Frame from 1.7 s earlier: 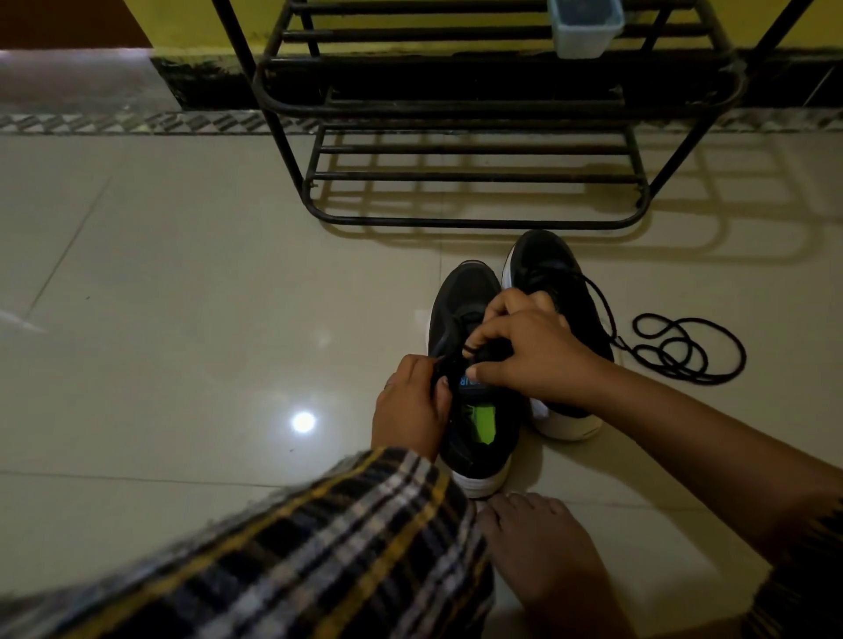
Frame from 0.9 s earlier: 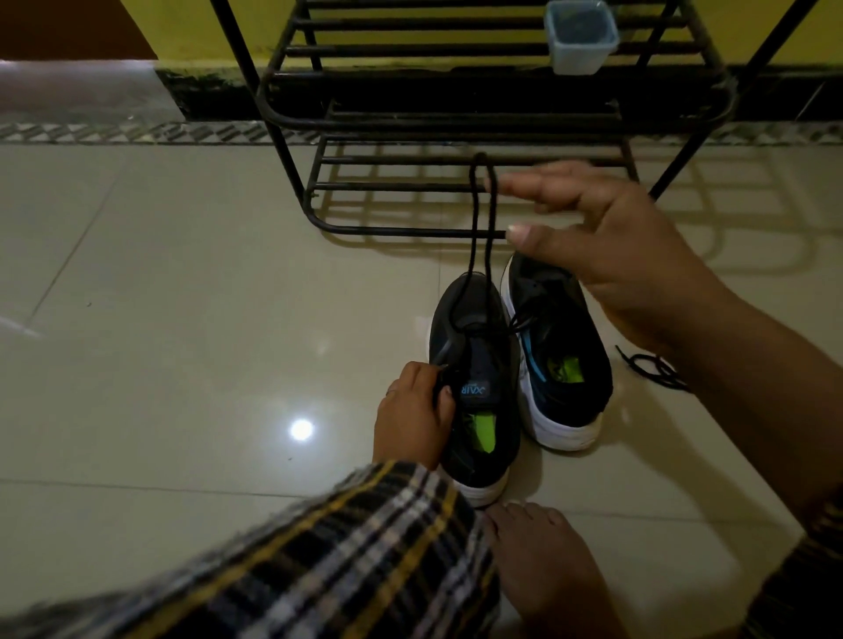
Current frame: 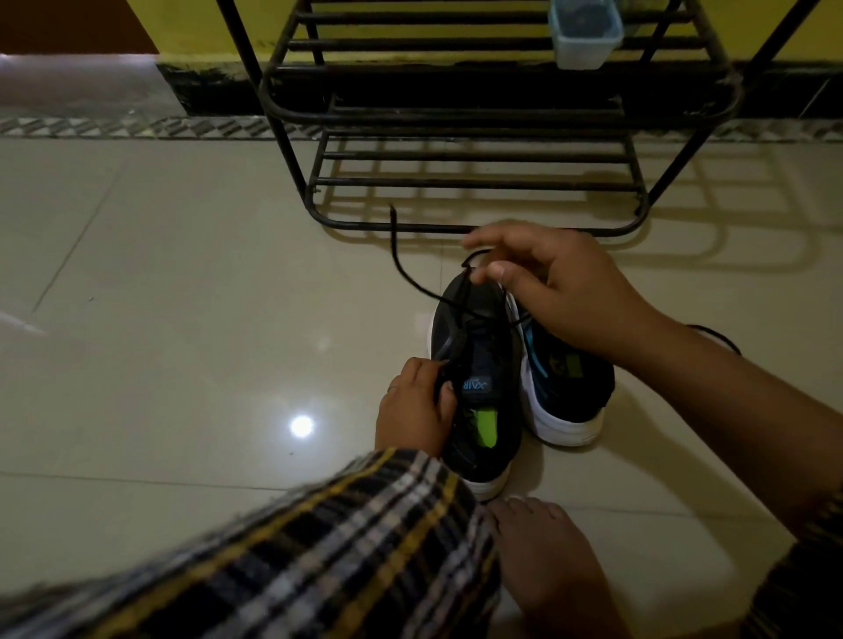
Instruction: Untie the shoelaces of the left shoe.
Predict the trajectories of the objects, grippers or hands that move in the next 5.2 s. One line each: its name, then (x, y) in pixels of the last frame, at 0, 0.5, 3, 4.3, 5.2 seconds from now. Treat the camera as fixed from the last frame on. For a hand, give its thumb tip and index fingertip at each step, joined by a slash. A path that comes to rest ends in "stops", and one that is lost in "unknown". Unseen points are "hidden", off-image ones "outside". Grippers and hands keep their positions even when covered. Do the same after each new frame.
black shoelace: (454, 292) (464, 299) (478, 249) (457, 270) (436, 296)
right hand: (487, 261)/(457, 233) (509, 330)/(505, 329) (503, 538)/(511, 546) (490, 258)/(467, 217) (493, 316)/(490, 311)

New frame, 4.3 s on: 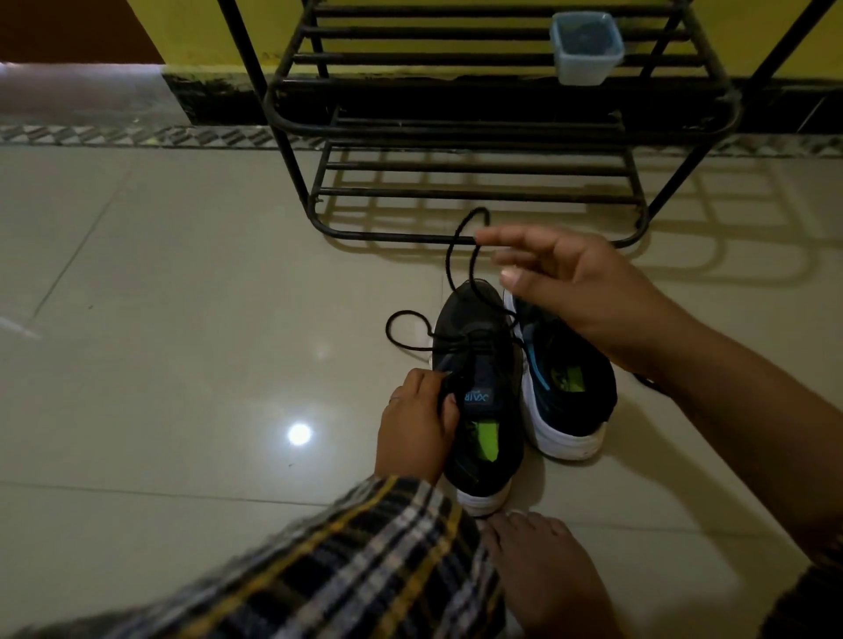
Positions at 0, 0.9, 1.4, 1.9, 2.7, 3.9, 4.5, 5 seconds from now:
black shoelace: (460, 283) (437, 307) (432, 304) (446, 291) (435, 301) (476, 331) (490, 329) (585, 311)
right hand: (493, 272)/(470, 230) (494, 328)/(491, 322) (454, 342)/(445, 343) (489, 305)/(460, 276) (510, 328)/(518, 340) (543, 332)/(548, 315) (530, 295)/(548, 310) (523, 506)/(523, 497)

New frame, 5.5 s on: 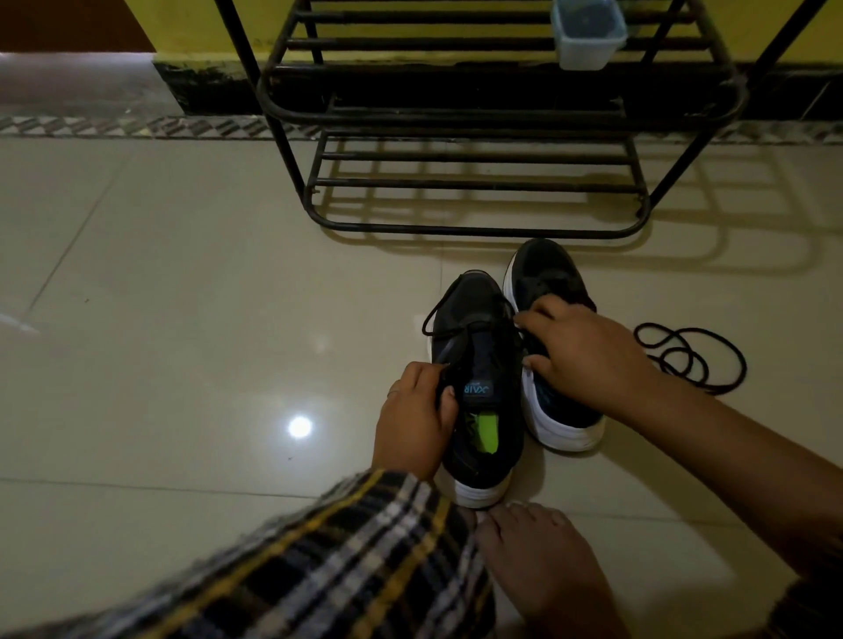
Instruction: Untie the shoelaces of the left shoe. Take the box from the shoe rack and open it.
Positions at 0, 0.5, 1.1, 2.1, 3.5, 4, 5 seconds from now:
black sneaker with white sole: (476, 387) (475, 386) (474, 385) (487, 358) (481, 325) stops
black shoelace: (481, 319) (487, 316) (647, 175) (702, 353) (690, 358) stops
small white plastic box: (587, 41) (587, 41) (587, 41) (587, 41) (587, 41) (587, 41) (600, 27)
left hand: (451, 387)/(448, 375) (451, 385)/(447, 377) (450, 385)/(449, 372) (458, 354)/(455, 343) (451, 328)/(450, 316) (458, 265)/(454, 251) (570, 102)/(598, 43)
right hand: (514, 358)/(507, 313) (516, 323)/(526, 320) (507, 524)/(516, 514) (719, 336)/(723, 338) (593, 335)/(585, 296) (590, 277)/(588, 258) (640, 50)/(625, 33)

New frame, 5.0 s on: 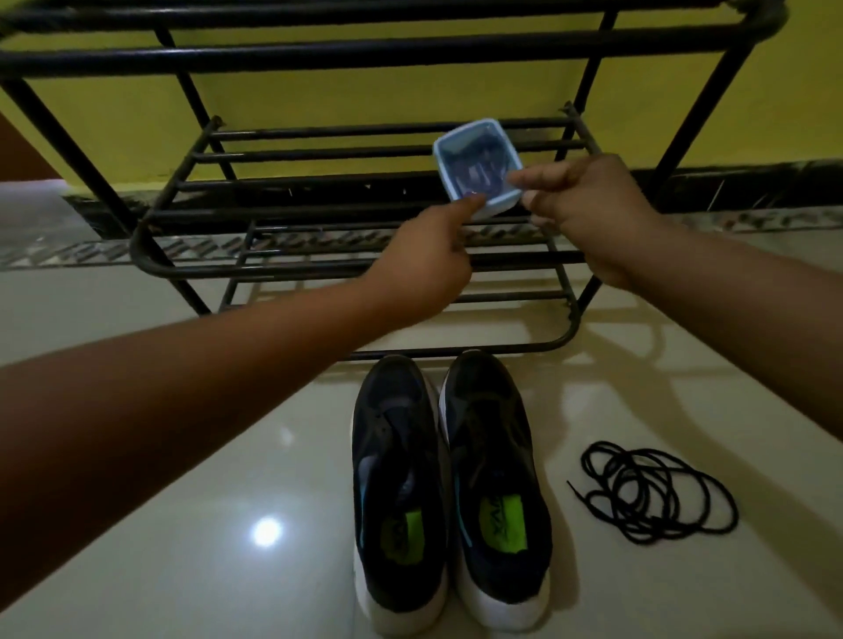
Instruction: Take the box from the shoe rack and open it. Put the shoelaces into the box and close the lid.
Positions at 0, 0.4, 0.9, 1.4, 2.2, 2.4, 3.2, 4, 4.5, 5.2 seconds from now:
small white plastic box: (479, 173) (495, 346) outside outside outside outside outside outside outside outside
translucent blue lid: (478, 165) (494, 343) outside outside outside outside outside outside outside outside
bundle of black shoelaces: hidden (541, 530) hidden outside hidden hidden hidden outside outside outside
left hand: (459, 246)/(480, 187) (465, 424)/(471, 347) outside/(409, 613) outside outside outside outside outside/(401, 635) outside outside
right hand: (524, 192)/(508, 175) (544, 349)/(560, 332) outside outside outside outside outside (528, 621)/(530, 625) (537, 629)/(536, 636) (569, 632)/outside

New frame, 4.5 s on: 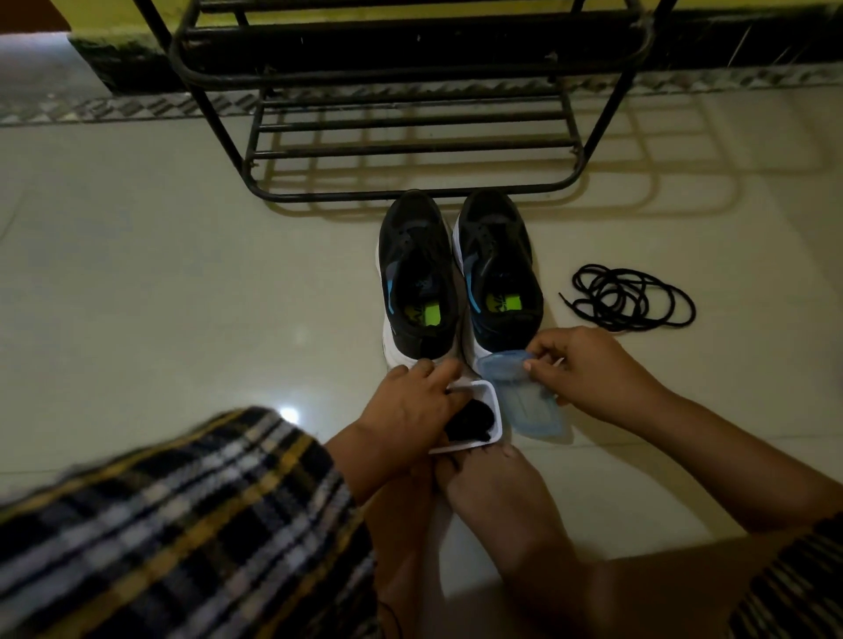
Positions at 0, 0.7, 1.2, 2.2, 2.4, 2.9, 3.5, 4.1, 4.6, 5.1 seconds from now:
black shoelace: (620, 296) (620, 296) (620, 296) (582, 322) (575, 338) (474, 349) (469, 395) (458, 413) (465, 408) (458, 406)
black shoelace: (635, 299) (635, 299) (635, 299) (578, 323) (571, 338) (474, 354) (469, 398) (458, 415) (465, 411) (458, 409)
small white plastic box: (472, 415) (463, 406) (463, 406) (463, 406) (463, 406) (463, 406) (469, 413) (459, 411) (464, 403) (455, 408)
translucent blue lid: (524, 393) (561, 421) (552, 427) (544, 436) stops
bundle of black shoelaces: (469, 419) (476, 387) (348, 376) (321, 382) stops
left hand: (429, 450)/(450, 410) (445, 400)/(443, 381) (336, 385)/(321, 376) (399, 373)/(395, 331) (422, 374)/(419, 332) (511, 399)/(484, 323) (453, 416)/(458, 374) (439, 418)/(446, 404) (442, 423)/(452, 412) (446, 437)/(455, 437)
right hand: (526, 360)/(525, 366) (549, 377)/(563, 397) (557, 387)/(545, 381) (616, 360)/(614, 349) (597, 355)/(595, 357) (459, 355)/(448, 344) (483, 386)/(475, 389) (467, 417)/(448, 381) (485, 452)/(468, 445) (488, 442)/(472, 434)

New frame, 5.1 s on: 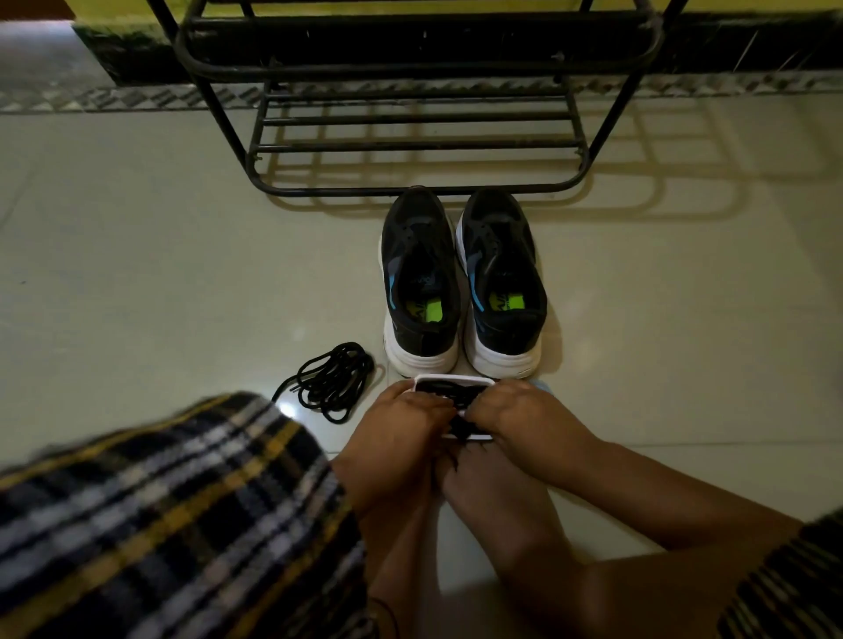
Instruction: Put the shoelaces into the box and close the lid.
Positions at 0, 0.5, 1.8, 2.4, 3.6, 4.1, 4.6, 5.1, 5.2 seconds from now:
black shoelace: (458, 404) (464, 411) (462, 415) (474, 415) (447, 409) (460, 415) (468, 414) hidden hidden
black shoelace: (458, 407) (465, 414) (462, 418) (477, 416) (451, 411) (463, 416) (471, 415) hidden hidden
small white plastic box: (456, 406) (459, 410) (456, 414) (462, 413) (448, 409) (457, 412) (468, 409) (476, 415) (478, 418)
translucent blue lid: (541, 387) hidden hidden (538, 438) (555, 413) (533, 395) (478, 425) (483, 418) (480, 418)
left hand: (446, 435)/(455, 435) (459, 423)/(477, 405) (454, 412)/(468, 389) (464, 425)/(479, 412) (440, 423)/(425, 380) (432, 409)/(415, 394) (424, 403)/(430, 393) (444, 392)/(439, 382) (446, 401)/(438, 387)
right hand: (488, 441)/(472, 433) (477, 410)/(473, 398) (472, 408)/(476, 395) (527, 405)/(523, 390) (567, 446)/(558, 395) (565, 403)/(553, 393) (489, 423)/(496, 415) (493, 400)/(514, 377) (491, 400)/(511, 369)

